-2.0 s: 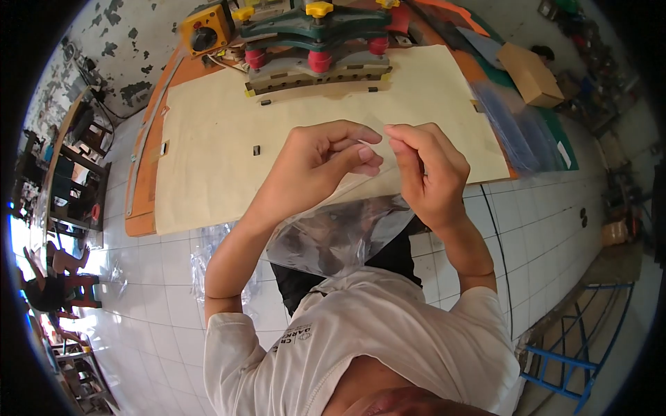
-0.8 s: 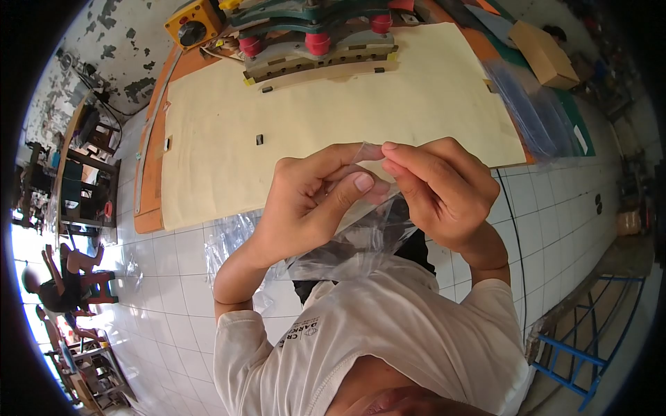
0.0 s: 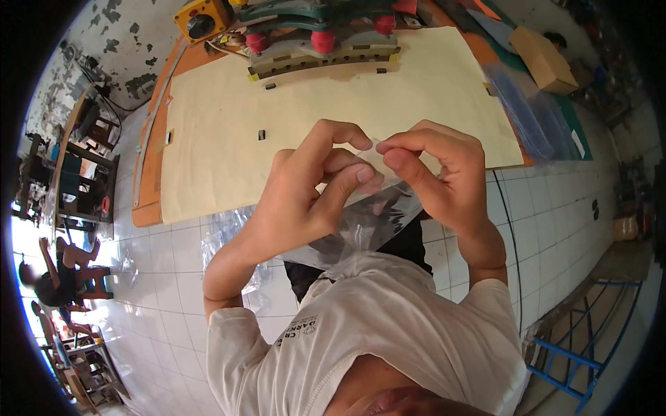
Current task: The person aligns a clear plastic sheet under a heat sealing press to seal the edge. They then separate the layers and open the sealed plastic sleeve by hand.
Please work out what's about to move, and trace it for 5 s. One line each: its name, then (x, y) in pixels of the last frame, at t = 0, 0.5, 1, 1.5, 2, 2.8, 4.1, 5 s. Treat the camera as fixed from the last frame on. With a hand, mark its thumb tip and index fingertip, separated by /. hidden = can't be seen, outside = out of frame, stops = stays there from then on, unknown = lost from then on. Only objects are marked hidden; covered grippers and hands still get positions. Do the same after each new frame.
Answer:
clear plastic sleeve: (362, 216) (397, 206) (433, 206) (422, 160) (408, 155) (387, 167) (386, 172) (379, 163)
left hand: (361, 170)/(359, 143) (346, 202)/(352, 182) (350, 194)/(348, 166) (318, 159)/(304, 133) (313, 147)/(301, 131) (291, 161)/(288, 161) (280, 180)/(284, 165) (315, 161)/(313, 158)
right hand: (388, 155)/(387, 147) (493, 134)/(487, 132) (577, 137)/(567, 127) (580, 124)/(573, 113) (575, 126)/(564, 116) (523, 84)/(516, 79) (486, 90)/(482, 101) (481, 79)/(479, 88)

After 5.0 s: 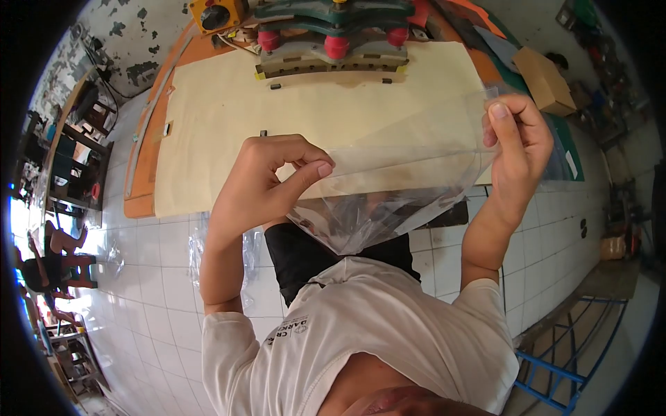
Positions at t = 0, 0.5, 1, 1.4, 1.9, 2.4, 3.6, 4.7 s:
clear plastic sleeve: (390, 177) (393, 183) (366, 179) (372, 179) (373, 183) (372, 189) (359, 211) (357, 212)
left hand: (326, 169)/(323, 165) (309, 175)/(310, 167) (283, 163)/(285, 149) (286, 158)/(294, 148) (276, 159)/(290, 157) (279, 173)/(277, 165) (247, 168)/(259, 174) (235, 170)/(242, 183)
right hand: (495, 105)/(492, 112) (513, 106)/(506, 113) (540, 117)/(533, 118) (540, 123)/(533, 128) (530, 125)/(525, 130) (534, 126)/(528, 131) (499, 144)/(490, 144) (488, 140)/(478, 142)

